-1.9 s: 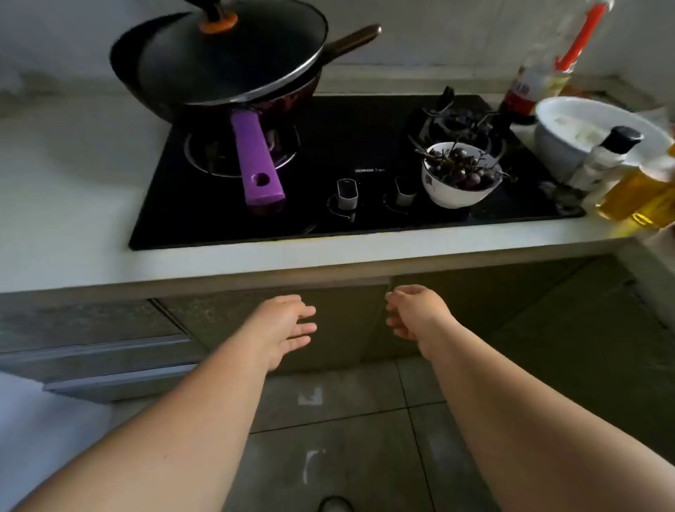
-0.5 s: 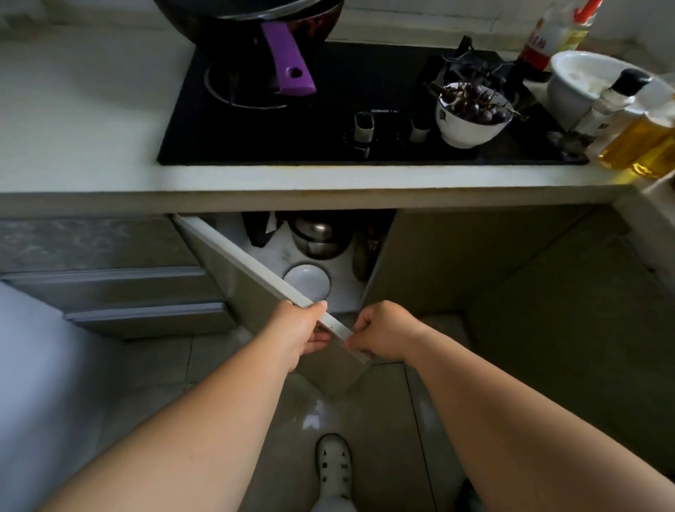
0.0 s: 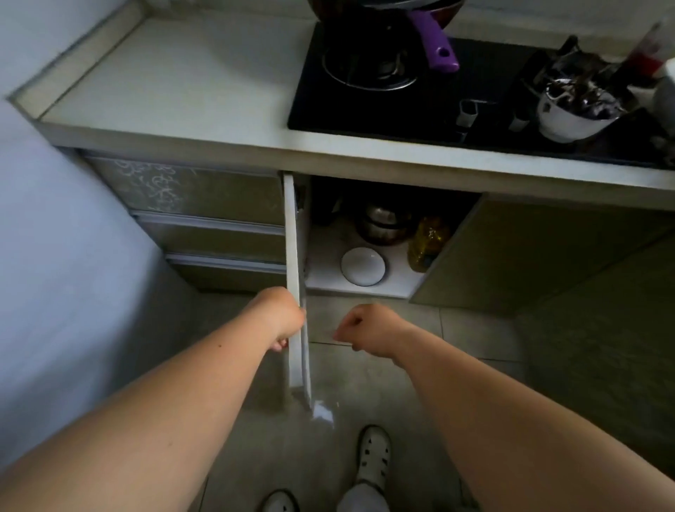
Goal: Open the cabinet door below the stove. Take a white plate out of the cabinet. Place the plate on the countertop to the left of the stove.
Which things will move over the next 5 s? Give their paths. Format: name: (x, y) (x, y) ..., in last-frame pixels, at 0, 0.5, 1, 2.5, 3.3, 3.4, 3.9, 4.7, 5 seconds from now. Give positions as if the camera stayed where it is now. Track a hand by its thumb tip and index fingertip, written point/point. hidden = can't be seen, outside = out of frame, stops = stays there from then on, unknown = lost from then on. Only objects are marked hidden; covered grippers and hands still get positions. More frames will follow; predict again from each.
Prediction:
olive-green cabinet door: (298, 290) (256, 296) (206, 280) stops
white plate with dark rim: (363, 266) (363, 266) (363, 266) (362, 268) (350, 281) (351, 280) (351, 270) (243, 127) (224, 91)
left hand: (302, 309)/(287, 315) (224, 307)/(218, 303) (332, 258)/(316, 241) (329, 287)/(330, 285) (329, 291)/(331, 278) (330, 290)/(333, 276) (317, 285)/(313, 268) (188, 134)/(186, 119) (171, 91)/(170, 79)
right hand: (329, 333)/(340, 333) (338, 301)/(348, 307) (403, 254)/(407, 262) (370, 282)/(371, 287) (373, 288)/(372, 279) (376, 285)/(373, 277) (400, 267)/(391, 272) (311, 119)/(300, 125) (277, 89)/(269, 97)

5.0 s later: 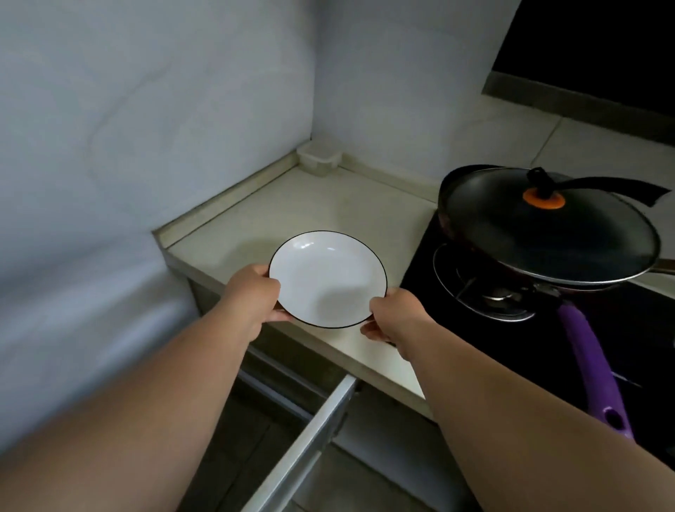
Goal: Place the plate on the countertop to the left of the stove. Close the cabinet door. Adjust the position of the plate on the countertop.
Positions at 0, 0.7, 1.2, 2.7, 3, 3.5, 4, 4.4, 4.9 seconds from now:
olive-green cabinet door: (308, 462) (308, 462) (308, 462) (373, 478) (393, 463) (401, 446) (389, 447) stops
white plate with dark rim: (328, 279) (314, 259) (318, 253) stops
left hand: (278, 288)/(284, 270) (271, 262)/(276, 246) (261, 280)/(261, 271) outside outside (518, 504)/(500, 462) (512, 493)/(506, 458) (423, 455)/(424, 431) (253, 304)/(262, 293)
right hand: (380, 307)/(369, 305) (350, 286)/(338, 279) (357, 303)/(364, 291) outside outside outside/(568, 504) outside/(568, 500) (504, 496)/(492, 488) (367, 339)/(356, 333)

